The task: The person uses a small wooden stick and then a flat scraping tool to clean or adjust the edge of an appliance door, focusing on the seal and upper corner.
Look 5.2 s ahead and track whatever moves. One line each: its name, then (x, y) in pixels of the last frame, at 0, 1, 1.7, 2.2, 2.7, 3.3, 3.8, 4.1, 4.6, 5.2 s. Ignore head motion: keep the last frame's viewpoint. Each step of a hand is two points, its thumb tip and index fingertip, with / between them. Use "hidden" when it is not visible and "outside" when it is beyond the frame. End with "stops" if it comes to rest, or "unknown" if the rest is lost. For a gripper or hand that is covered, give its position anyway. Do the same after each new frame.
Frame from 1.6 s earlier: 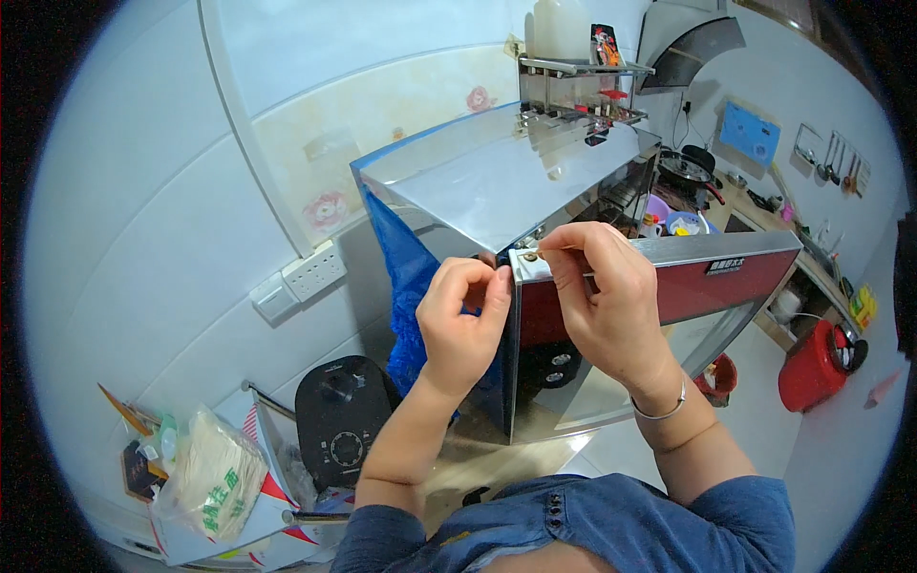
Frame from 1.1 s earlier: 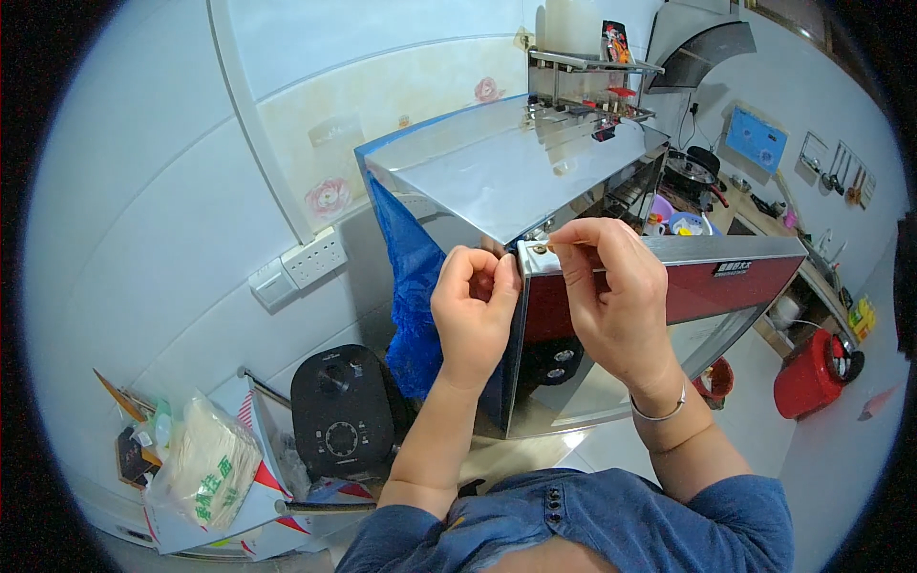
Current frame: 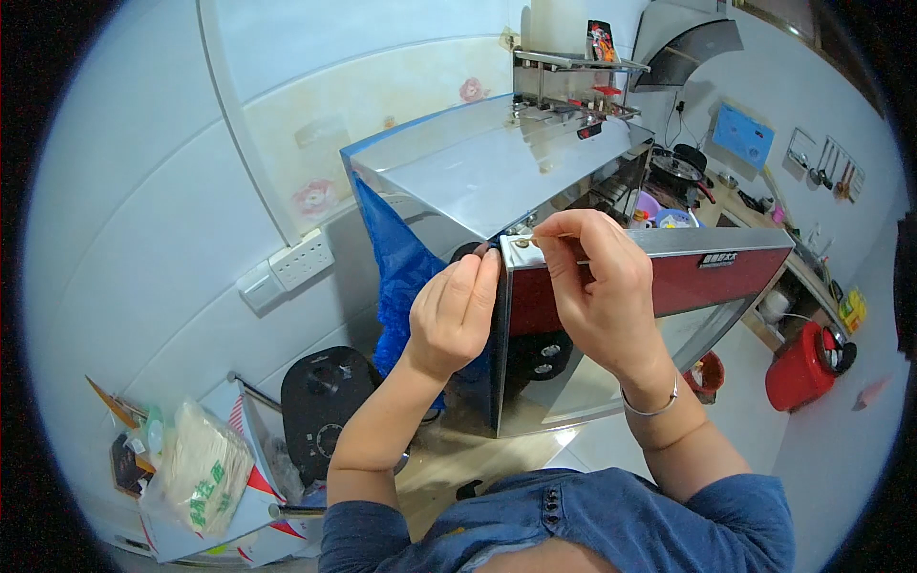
wooden toothpick: (530, 236) hidden (536, 239) (535, 238) (551, 250) (519, 286) (495, 311) (510, 329) (480, 345) (469, 284)
left hand: (481, 276)/(487, 250) (485, 276)/(490, 247) (487, 278)/(495, 247) (494, 246)/(494, 294) (498, 273)/(500, 298) (488, 290)/(481, 279) (496, 263)/(497, 223) (501, 300)/(490, 265) (476, 317)/(476, 300) (475, 246)/(491, 222)

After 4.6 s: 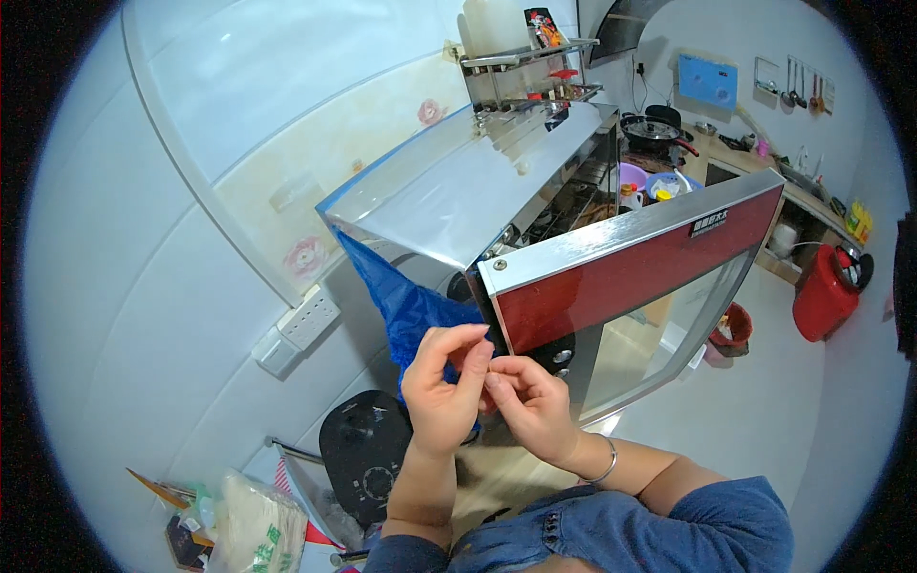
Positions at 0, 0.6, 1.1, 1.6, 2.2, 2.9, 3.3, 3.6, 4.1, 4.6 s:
wooden toothpick: (489, 368) (462, 314) (477, 304) (474, 301) (475, 296) (488, 335) (481, 359) (478, 369) (483, 376) (482, 376)
left hand: (477, 343)/(473, 327) (457, 277)/(467, 248) (459, 278)/(469, 249) (463, 279)/(470, 248) (465, 280)/(471, 249) (465, 297)/(466, 274) (463, 309)/(465, 274) stops
right hand: (492, 378)/(486, 365) (472, 333)/(448, 332) (485, 330)/(458, 328) (490, 323)/(461, 322) (484, 318)/(457, 319) (507, 363)/(480, 364) (503, 376)/(477, 386) (498, 386)/(476, 397) (503, 393)/(482, 405) (504, 394)/(484, 406)

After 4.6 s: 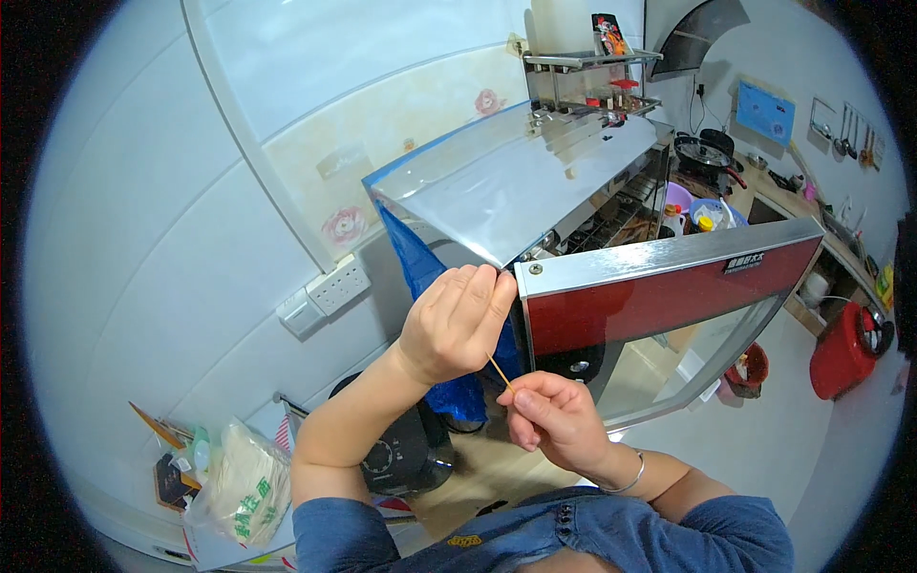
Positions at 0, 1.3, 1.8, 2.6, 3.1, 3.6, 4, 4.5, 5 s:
wooden toothpick: (500, 371) (496, 373) (500, 374) (587, 333) (523, 251) (522, 256) (524, 255) (533, 250) (522, 263)
left hand: (493, 301)/(502, 272) (489, 302)/(505, 274) (499, 300)/(501, 281) (515, 291)/(511, 277) (521, 297)/(519, 281) (518, 296)/(514, 285) stops
right hand: (518, 393)/(496, 400) (514, 392)/(494, 400) (523, 398)/(500, 404) (605, 338)/(603, 327) (560, 241)/(550, 233) (567, 259)/(539, 251) (551, 238)/(538, 237) (557, 239)/(545, 239) (562, 273)/(541, 258)

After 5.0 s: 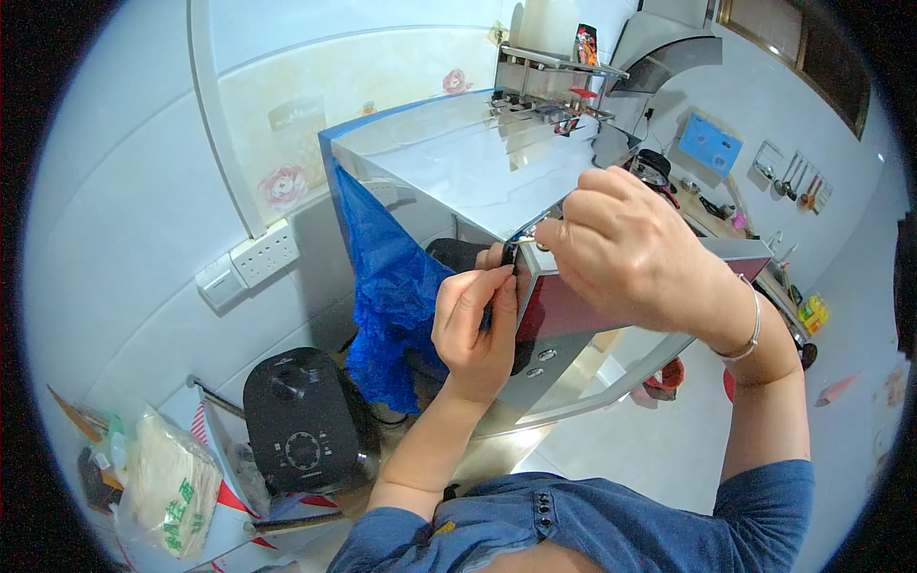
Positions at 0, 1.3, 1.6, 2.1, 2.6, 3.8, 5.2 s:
wooden toothpick: (527, 239) (535, 257) (554, 247) (528, 237) (518, 242) (570, 259) (566, 266)
left hand: (504, 279)/(502, 271) (478, 325)/(471, 309) (494, 293)/(489, 288) (500, 265)/(492, 261) (498, 260)/(488, 256) (482, 273)/(499, 252) (473, 282)/(490, 254)
right hand: (567, 255)/(554, 235) (565, 252)/(566, 242) (589, 251)/(579, 237) (570, 255)/(558, 235) (566, 265)/(554, 237) (603, 268)/(604, 252) (595, 277)/(604, 264)

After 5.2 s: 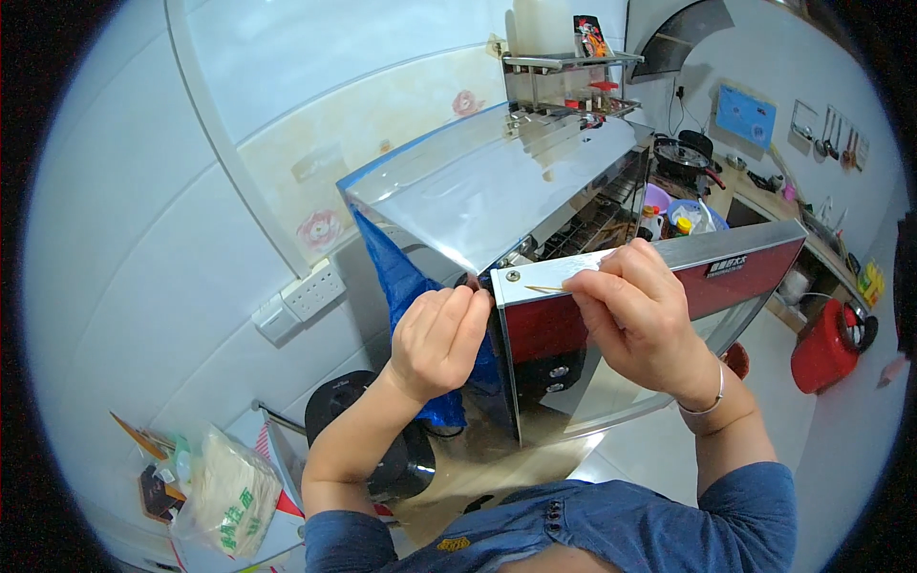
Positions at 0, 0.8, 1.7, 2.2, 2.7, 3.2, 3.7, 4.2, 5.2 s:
wooden toothpick: (546, 289) (550, 287) (554, 284) (491, 430) hidden hidden hidden hidden hidden
left hand: (474, 309)/(480, 283) (466, 298)/(479, 273) (479, 301)/(485, 287) (500, 423)/(501, 408) (484, 488)/(490, 489) (459, 502)/(460, 501) (458, 484)/(459, 486) (651, 473)/(652, 470) (722, 415)/(716, 416)
right hand: (581, 296)/(582, 284) (582, 295)/(582, 282) (589, 288)/(588, 280) (511, 431)/(515, 425) (516, 486)/(518, 482) (544, 518)/(543, 515) (610, 540)/(612, 538) (674, 565)/(674, 564) (748, 440)/(744, 442)

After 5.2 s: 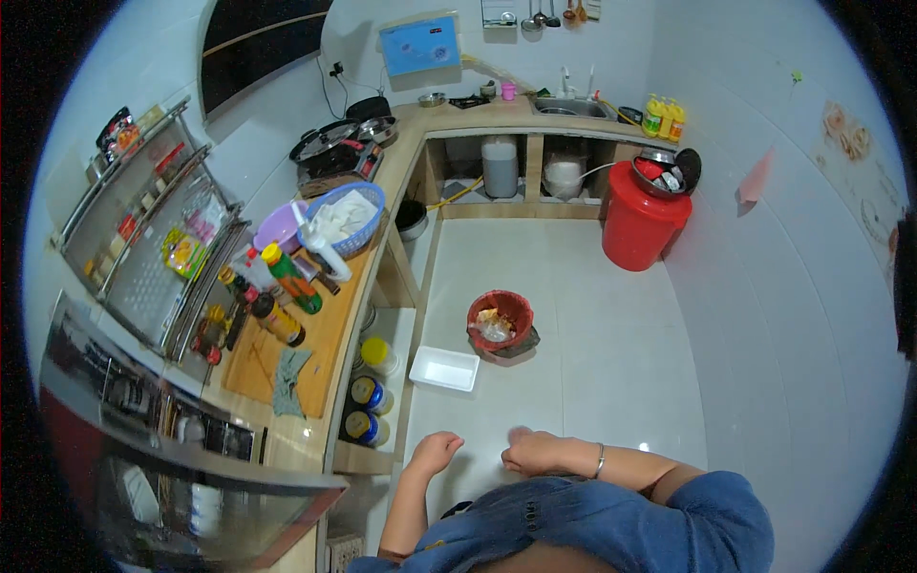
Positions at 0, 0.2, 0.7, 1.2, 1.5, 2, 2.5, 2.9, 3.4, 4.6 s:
black cleaver: hidden hidden (233, 331) (233, 331) (233, 331) (240, 343) (232, 342) (217, 358) (253, 347) (320, 538)
left hand: (461, 442)/(459, 442) (449, 397)/(446, 401) (381, 320)/(383, 323) (294, 363)/(300, 365) (233, 372)/(239, 373) (239, 375)/(238, 382) (229, 373)/(235, 375) (232, 395)/(234, 399) (284, 396)/(280, 399) outside
right hand: (509, 469)/(512, 467) (499, 414)/(502, 414) (473, 359)/(477, 363) (429, 348)/(436, 350) (406, 351)/(411, 353) (392, 341)/(400, 340) (387, 344)/(395, 343) (396, 353)/(403, 351) (371, 350)/(366, 355) (330, 547)/(308, 538)

